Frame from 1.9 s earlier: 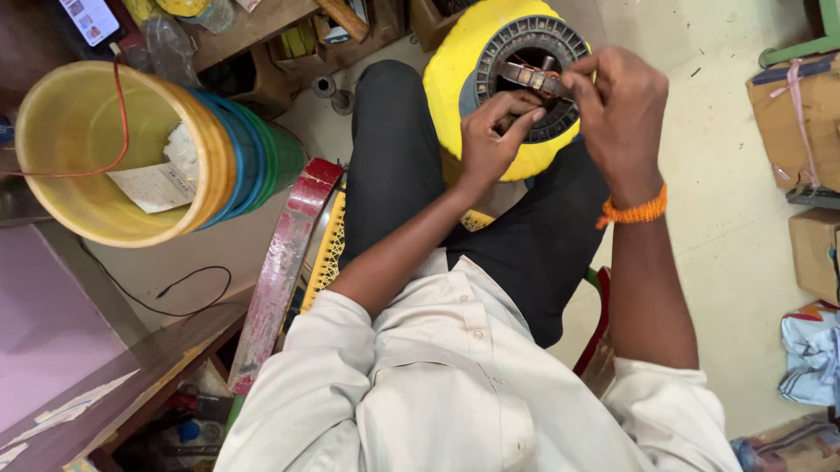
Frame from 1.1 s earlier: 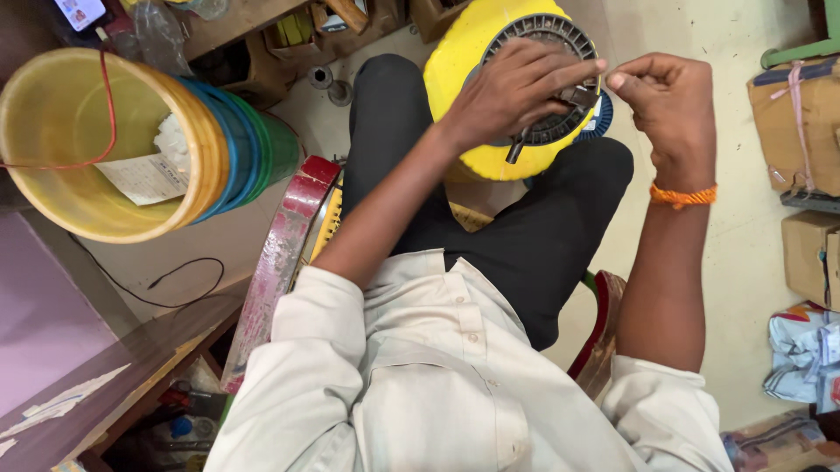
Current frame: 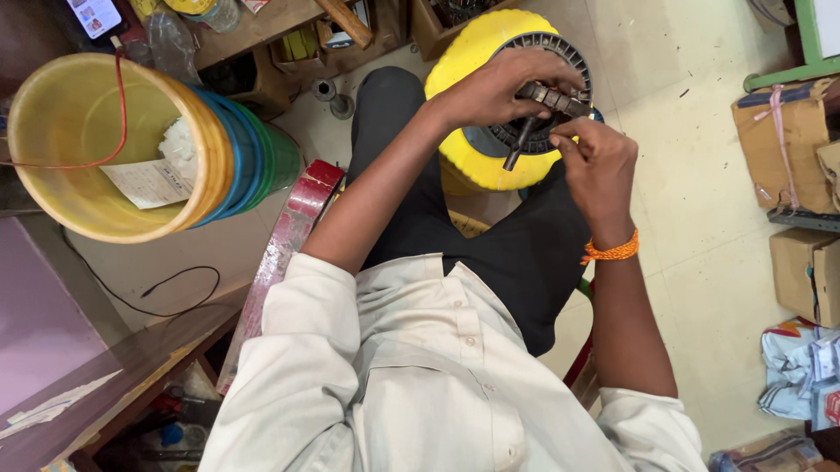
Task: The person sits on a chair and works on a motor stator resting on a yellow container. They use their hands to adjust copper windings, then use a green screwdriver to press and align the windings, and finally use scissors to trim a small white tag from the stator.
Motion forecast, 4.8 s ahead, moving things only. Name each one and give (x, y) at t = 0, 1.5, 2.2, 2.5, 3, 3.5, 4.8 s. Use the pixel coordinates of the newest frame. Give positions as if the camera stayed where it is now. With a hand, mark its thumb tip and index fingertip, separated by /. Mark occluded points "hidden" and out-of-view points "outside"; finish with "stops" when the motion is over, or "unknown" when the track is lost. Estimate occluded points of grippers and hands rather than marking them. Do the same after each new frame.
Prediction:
thin copper winding wire: (550, 134) (579, 82) (565, 117) (542, 139) (558, 146) (559, 65) (541, 139)
left hand: (547, 114)/(582, 82) (534, 116)/(527, 109) (552, 120)/(585, 80) (546, 117)/(583, 100) (530, 141)/(526, 133) (535, 120)/(530, 122) (541, 116)/(577, 107)
right hand: (557, 137)/(560, 133) (583, 81)/(589, 76) (568, 121)/(573, 120) (546, 143)/(555, 144) (562, 152)/(571, 150) (567, 66)/(575, 63) (545, 141)/(552, 141)

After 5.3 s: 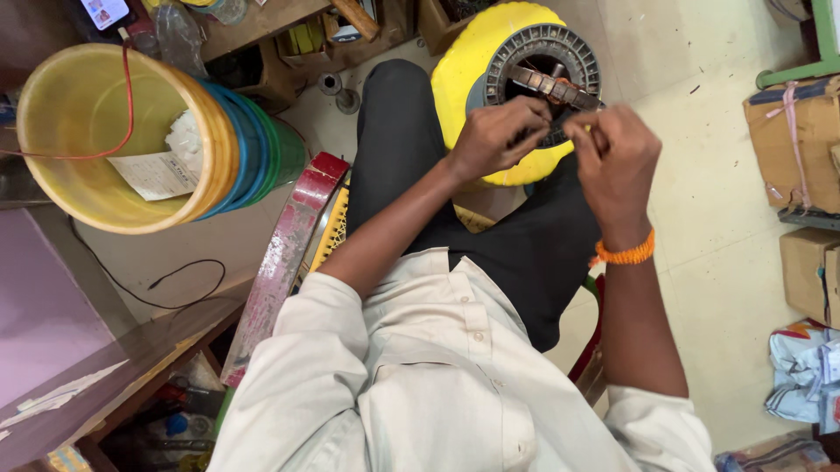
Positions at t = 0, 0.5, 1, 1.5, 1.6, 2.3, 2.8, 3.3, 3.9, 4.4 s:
thin copper winding wire: (566, 125) (567, 64) (603, 96) (550, 141) (545, 144) (569, 76) (590, 81) (575, 108) (540, 161) (559, 71)
left hand: (546, 134)/(539, 125) (543, 104)/(535, 102) (562, 113)/(600, 48) (559, 114)/(596, 59) (557, 120)/(588, 92) (532, 113)/(529, 112) (551, 114)/(544, 108) (555, 116)/(592, 56) (542, 129)/(556, 124) (542, 121)/(536, 117)
right hand: (571, 128)/(580, 130) (578, 65)/(583, 58) (608, 97)/(611, 97) (550, 144)/(560, 140) (546, 145)/(555, 141) (579, 79)/(586, 82) (597, 80)/(602, 76) (582, 108)/(589, 107) (548, 164)/(551, 165) (573, 71)/(576, 73)

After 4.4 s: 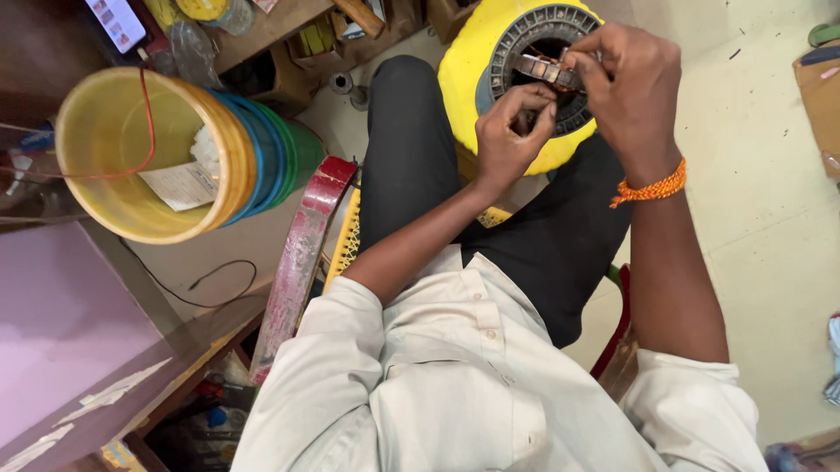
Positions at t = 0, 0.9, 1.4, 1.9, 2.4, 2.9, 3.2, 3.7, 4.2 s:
small motor stator with shaft: (550, 72) (562, 79) (564, 78) (550, 73) (567, 78) (562, 81) (561, 79) (543, 70) (555, 73)
thin copper winding wire: (564, 56) (583, 98) (547, 163) (567, 51) (608, 64) (568, 112) (554, 146) (558, 72) (567, 51)
left hand: (550, 110)/(544, 106) (566, 105)/(598, 30) (545, 124)/(560, 115) (542, 100)/(536, 102) (577, 101)/(606, 44) (575, 99)/(618, 27) (546, 127)/(551, 116) (543, 106)/(538, 105) (549, 97)/(543, 94)
right hand: (579, 56)/(582, 57) (592, 103)/(595, 96) (552, 163)/(555, 158) (578, 49)/(585, 49) (609, 64)/(618, 63) (575, 113)/(584, 110) (561, 149)/(571, 142) (571, 72)/(579, 73) (573, 49)/(582, 46)

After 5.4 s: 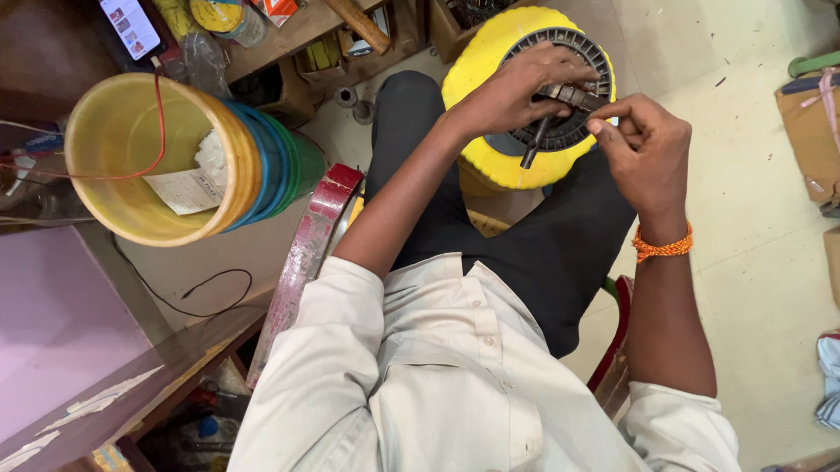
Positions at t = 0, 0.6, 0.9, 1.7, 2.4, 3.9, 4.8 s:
thin copper winding wire: (588, 121) (570, 129) (569, 140) (565, 69) (592, 97) (572, 71) (598, 96)
left hand: (565, 115)/(595, 73) (561, 113)/(592, 78) (547, 134)/(571, 126) (546, 115)/(538, 115) (564, 113)/(598, 40) (554, 107)/(556, 111) (567, 113)/(602, 54)
right hand: (594, 124)/(601, 123) (581, 131)/(580, 125) (578, 149)/(568, 140) (578, 69)/(580, 64) (599, 107)/(604, 106) (580, 69)/(582, 67) (603, 98)/(607, 94)

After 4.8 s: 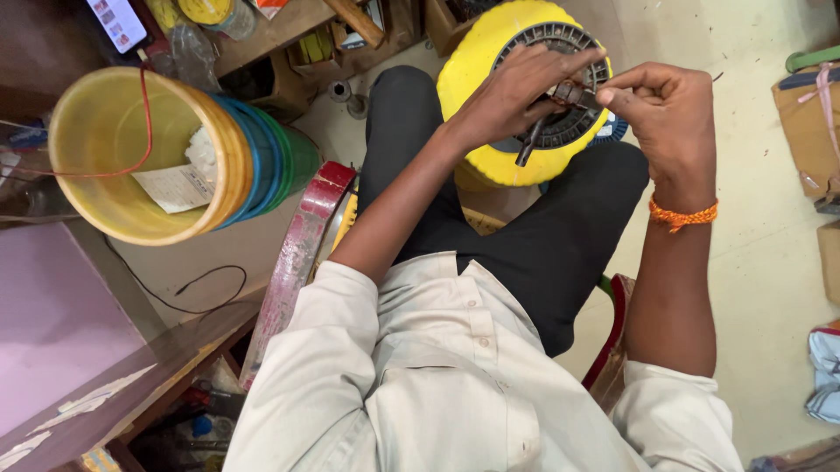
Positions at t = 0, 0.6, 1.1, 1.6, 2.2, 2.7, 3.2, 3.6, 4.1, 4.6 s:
small motor stator with shaft: (566, 92) (553, 94) (548, 85) (556, 87) (564, 94) (559, 91) (557, 89) (548, 85) (556, 87) (560, 86)
thin copper winding wire: (596, 93) (559, 140) (570, 94) (586, 61) (597, 98) (560, 137) (594, 129) (565, 66) (577, 54) (612, 73)
left hand: (564, 110)/(600, 50) (556, 121)/(588, 102) (549, 122)/(544, 118) (550, 106)/(543, 106) (565, 114)/(597, 41) (553, 121)/(576, 109) (551, 127)/(546, 119) (544, 110)/(539, 116) (548, 119)/(542, 117) (557, 115)/(552, 109)
right hand: (601, 95)/(605, 91) (560, 141)/(567, 141) (581, 101)/(592, 102) (595, 60)/(602, 54) (607, 103)/(605, 97) (561, 141)/(569, 137) (600, 132)/(609, 128) (574, 62)/(581, 58) (580, 59)/(585, 53) (614, 75)/(616, 70)

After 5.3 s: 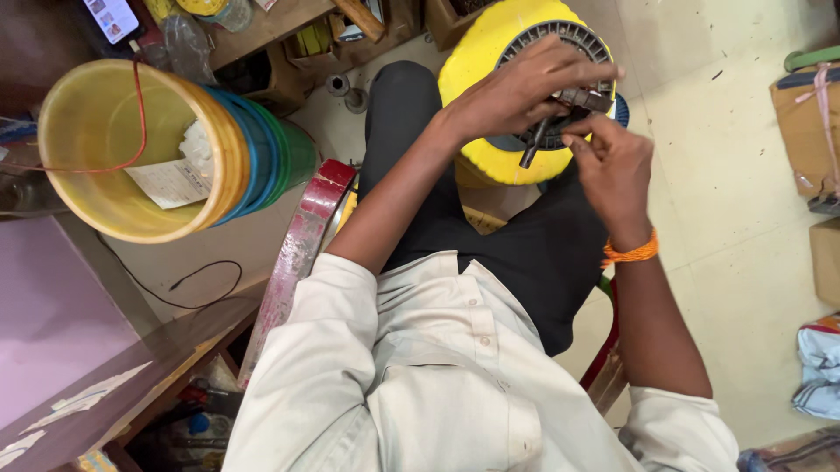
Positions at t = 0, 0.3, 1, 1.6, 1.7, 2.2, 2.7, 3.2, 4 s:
small motor stator with shaft: (568, 96) (563, 89) (552, 84) (560, 94) (566, 94) (566, 94) (562, 87) (549, 84) (565, 94)
thin copper winding wire: (563, 135) (556, 159) (573, 60) (629, 86) (641, 84) (563, 134) (564, 159) (571, 69) (623, 78)
left hand: (563, 111)/(620, 67) (551, 140)/(565, 133) (547, 117)/(540, 117) (568, 121)/(586, 83) (572, 116)/(611, 63) (564, 111)/(602, 78) (549, 138)/(553, 129) (548, 110)/(541, 110) (573, 113)/(612, 51)
right hand: (568, 136)/(573, 133) (563, 162)/(567, 155) (588, 59)/(593, 58) (634, 86)/(635, 81) (647, 86)/(646, 81) (573, 135)/(573, 132) (571, 155)/(576, 155) (583, 71)/(581, 64) (625, 79)/(626, 76)

